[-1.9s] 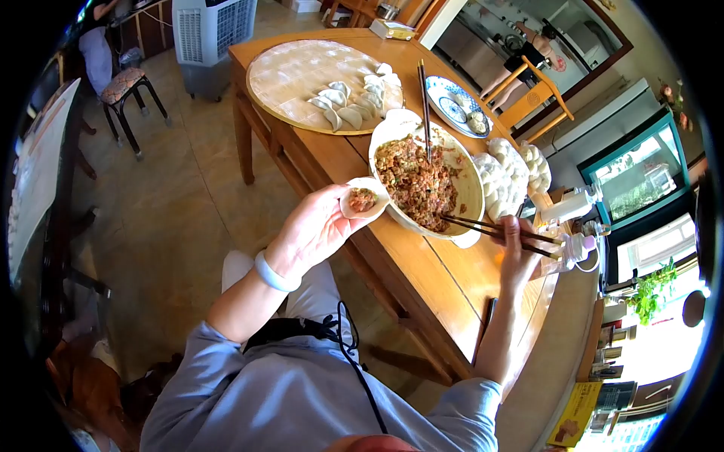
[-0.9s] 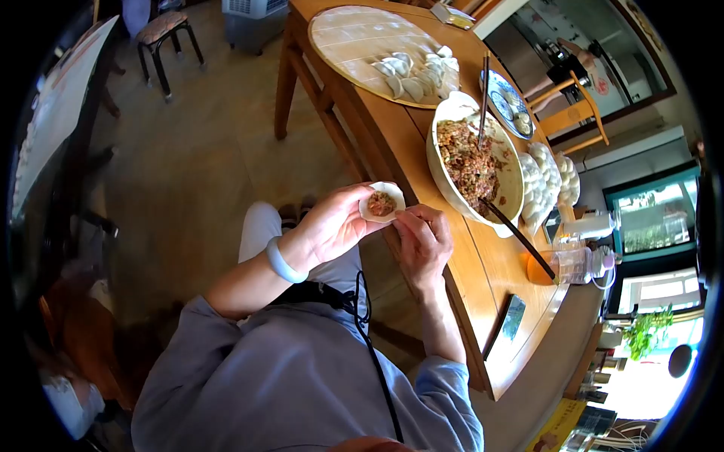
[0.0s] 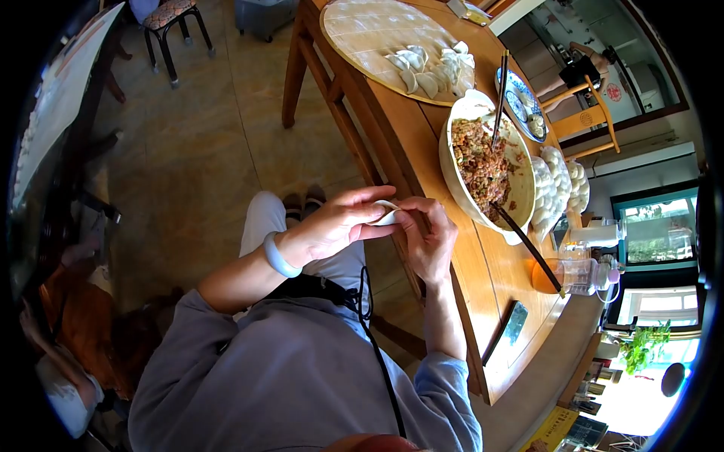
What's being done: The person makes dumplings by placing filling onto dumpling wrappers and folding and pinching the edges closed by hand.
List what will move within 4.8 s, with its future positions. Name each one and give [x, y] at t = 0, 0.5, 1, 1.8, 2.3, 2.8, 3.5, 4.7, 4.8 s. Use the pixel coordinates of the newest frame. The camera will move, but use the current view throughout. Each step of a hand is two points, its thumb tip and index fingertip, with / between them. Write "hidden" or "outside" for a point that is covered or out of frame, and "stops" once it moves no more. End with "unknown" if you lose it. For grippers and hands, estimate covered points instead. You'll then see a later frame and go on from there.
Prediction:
dumpling (round wrapper with meat filling): [386, 212] [376, 218] [374, 222] [410, 198] [404, 198] [404, 187] [402, 200] [394, 195] [393, 192]
left hand: [381, 205]/[395, 191] [377, 215]/[395, 206] [376, 219]/[395, 206] [405, 215]/[396, 157] [424, 201]/[411, 157] [406, 185]/[409, 143] [372, 168]/[405, 185] [362, 159]/[399, 177] [364, 160]/[399, 178]
right hand: [401, 215]/[405, 207] [391, 222]/[392, 208] [386, 226]/[385, 216] [428, 197]/[417, 185] [409, 202]/[408, 190] [408, 191]/[402, 182] [387, 197]/[420, 146] [396, 210]/[414, 178] [403, 204]/[414, 186]

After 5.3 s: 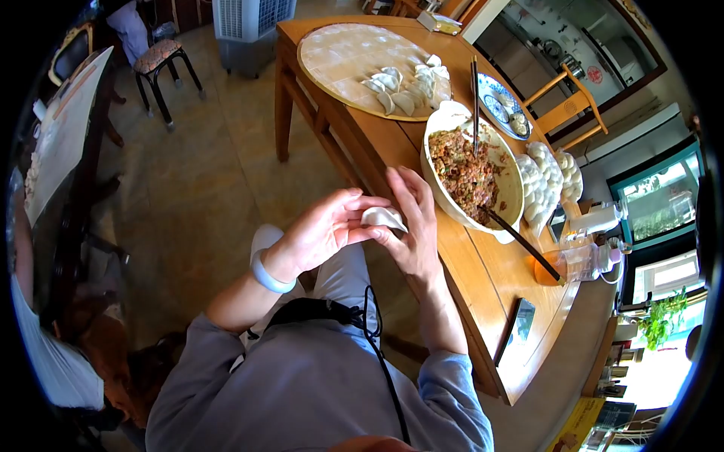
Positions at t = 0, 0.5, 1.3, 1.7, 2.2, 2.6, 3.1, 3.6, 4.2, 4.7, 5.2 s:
dumpling (round wrapper with meat filling): [384, 218] [390, 215] [327, 201] [347, 133] [365, 80] [358, 81] [360, 83] stops
left hand: [353, 188]/[387, 203] [378, 221]/[370, 175] [291, 172]/[334, 173] [237, 176]/[272, 169] [207, 254]/[229, 249] [215, 248]/[236, 243] [218, 256]/[238, 250] [262, 251]/[283, 251] [272, 255]/[287, 256] stops
right hand: [370, 230]/[394, 173] [404, 200]/[377, 206] [322, 206]/[317, 185] [329, 107]/[323, 95] [357, 85]/[355, 74] [359, 79]/[354, 75] [353, 74]/[353, 68] [331, 250]/[321, 244] [355, 262]/[340, 259] stops

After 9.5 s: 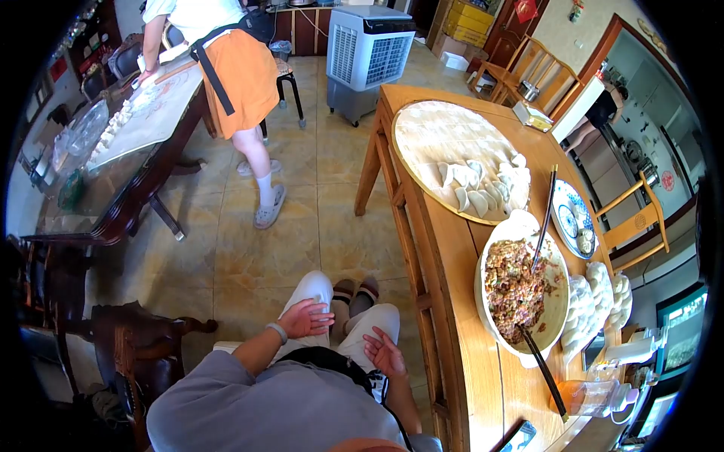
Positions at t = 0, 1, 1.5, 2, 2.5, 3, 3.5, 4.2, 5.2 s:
right hand: [388, 336]/[375, 328] [387, 337]/[375, 329] [387, 335]/[375, 328] [388, 336]/[375, 328] [386, 336]/[374, 329] [384, 336]/[373, 328] [379, 345]/[373, 336] stops

